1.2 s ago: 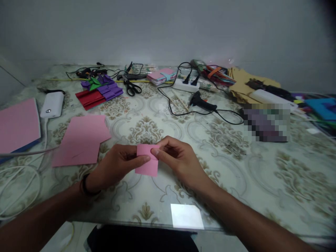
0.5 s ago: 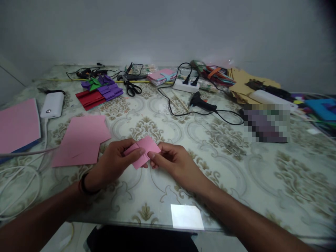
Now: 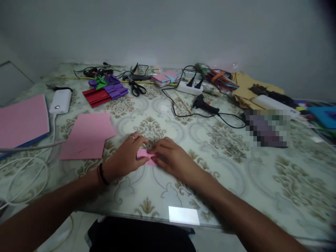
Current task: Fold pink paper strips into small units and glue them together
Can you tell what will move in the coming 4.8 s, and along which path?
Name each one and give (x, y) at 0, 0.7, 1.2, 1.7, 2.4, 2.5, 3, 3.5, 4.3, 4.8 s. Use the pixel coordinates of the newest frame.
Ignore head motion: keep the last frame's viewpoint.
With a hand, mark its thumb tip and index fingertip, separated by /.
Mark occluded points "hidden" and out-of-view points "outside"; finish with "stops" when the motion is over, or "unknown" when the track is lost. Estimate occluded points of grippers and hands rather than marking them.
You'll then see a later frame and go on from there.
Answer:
small folded pink paper: (146, 156) (145, 160) (149, 154) (150, 153) (149, 153) (149, 153) (149, 154) (151, 154) (146, 155) (158, 159)
left hand: (146, 156)/(149, 146) (142, 182)/(154, 165) (145, 186)/(151, 161) (143, 173)/(149, 157) (142, 174)/(150, 158) (141, 174)/(149, 158) (141, 175)/(147, 158) (137, 174)/(148, 159) (137, 169)/(147, 158) (150, 159)/(147, 145)
right hand: (155, 156)/(150, 156) (164, 168)/(148, 157) (162, 167)/(148, 157) (162, 173)/(149, 158) (167, 175)/(151, 160) (167, 175)/(151, 159) (165, 176)/(151, 158) (159, 168)/(148, 156) (156, 160)/(148, 149) (159, 155)/(160, 155)

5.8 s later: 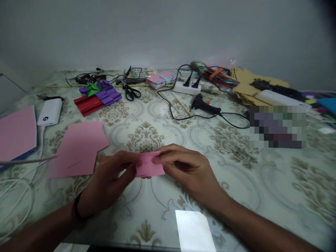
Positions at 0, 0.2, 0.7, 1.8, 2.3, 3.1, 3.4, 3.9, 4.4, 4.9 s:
small folded pink paper: (149, 165) (146, 165) (147, 168) (149, 167) (148, 168) (146, 175) (147, 175) (146, 171) (146, 170) (151, 172)
left hand: (136, 164)/(140, 165) (134, 163)/(139, 164) (142, 170)/(140, 174) (142, 163)/(138, 151) (144, 164)/(145, 160) (151, 173)/(152, 183) (153, 170)/(154, 182) (147, 167)/(149, 179) (143, 166)/(145, 182) (146, 165)/(140, 161)
right hand: (161, 161)/(153, 164) (159, 165)/(150, 167) (154, 173)/(149, 171) (151, 167)/(163, 169) (146, 166)/(157, 175) (145, 169)/(157, 180) (144, 173)/(157, 181) (149, 166)/(158, 177) (149, 173)/(149, 170) (152, 161)/(153, 159)

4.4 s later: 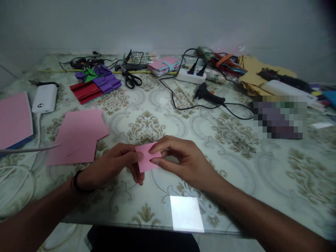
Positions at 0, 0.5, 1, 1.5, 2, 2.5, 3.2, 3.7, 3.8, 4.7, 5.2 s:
small folded pink paper: (148, 157) (153, 159) (152, 166) (152, 169) (147, 160) (151, 152) (151, 160) (149, 155) (149, 155) (148, 162) (150, 155)
left hand: (145, 153)/(146, 169) (148, 152)/(142, 149) (150, 156)/(147, 165) (150, 159)/(146, 168) (145, 147)/(148, 159) (148, 152)/(144, 150) (140, 151)/(151, 155) (147, 149)/(146, 147) (146, 150)/(146, 148) (148, 154)/(149, 159) (148, 152)/(148, 143)
right hand: (151, 160)/(151, 157) (155, 149)/(155, 147) (148, 156)/(155, 160) (153, 152)/(155, 163) (151, 158)/(152, 160) (155, 151)/(156, 147) (161, 153)/(157, 156) (155, 151)/(152, 147) (154, 152)/(152, 151) (149, 155)/(152, 160) (153, 150)/(149, 145)

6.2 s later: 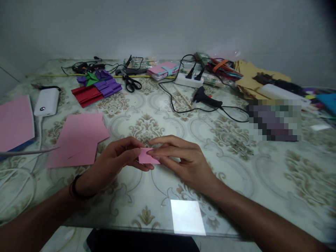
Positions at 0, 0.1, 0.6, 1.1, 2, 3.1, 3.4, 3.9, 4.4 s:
small folded pink paper: (148, 156) (149, 156) (148, 164) (150, 158) (150, 153) (149, 158) (151, 153) (158, 158) (154, 161)
left hand: (145, 147)/(148, 153) (144, 147)/(147, 153) (149, 156)/(149, 158) (149, 154)/(146, 158) (147, 156)/(149, 151) (145, 157)/(141, 162) (147, 156)/(146, 160) (152, 164)/(148, 177) (153, 161)/(151, 178)
right hand: (157, 154)/(147, 154) (156, 154)/(147, 151) (157, 157)/(150, 163) (155, 163)/(152, 161) (152, 155)/(151, 155) (151, 153)/(153, 157) (154, 152)/(156, 152) (146, 160)/(152, 163) (157, 149)/(154, 164)

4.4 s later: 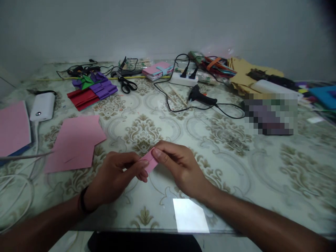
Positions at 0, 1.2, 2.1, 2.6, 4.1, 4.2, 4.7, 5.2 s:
small folded pink paper: (149, 161) (145, 155) (144, 159) (141, 154) (148, 153) (147, 154) (138, 152) (140, 162)
left hand: (149, 161)/(147, 178) (140, 153)/(132, 167) (140, 152)/(142, 159) (137, 149)/(138, 147) (143, 158)/(144, 156) (147, 164)/(146, 153) (133, 146)/(134, 148) (136, 154)/(139, 155)
right hand: (151, 149)/(150, 164) (145, 153)/(155, 164) (147, 152)/(148, 159) (149, 151)/(144, 149) (143, 159)/(155, 150) (144, 158)/(154, 149) (195, 101)/(191, 98) (195, 101)/(200, 95)

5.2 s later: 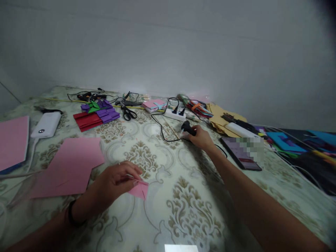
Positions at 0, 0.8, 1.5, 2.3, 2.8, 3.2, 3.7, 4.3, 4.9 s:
small folded pink paper: (139, 189) (138, 174) (138, 177) (142, 177) (143, 176) (143, 175) (143, 175) (142, 174) (141, 171)
black hot glue gun: (189, 129) (180, 175) (167, 176) (167, 178) (166, 178) (166, 178) (166, 178) (167, 178) (169, 177)
left hand: (135, 181)/(139, 182) (132, 169)/(142, 167) (130, 170)/(136, 173) (133, 174)/(141, 172) (139, 181)/(141, 170) (139, 181)/(142, 170) (140, 181)/(142, 170) (138, 179)/(141, 168) (136, 176)/(138, 167)
right hand: (186, 134)/(190, 129) (169, 183)/(170, 178) (160, 185)/(157, 182) (159, 187)/(161, 173) (157, 186)/(171, 189) (158, 184)/(171, 187) stops

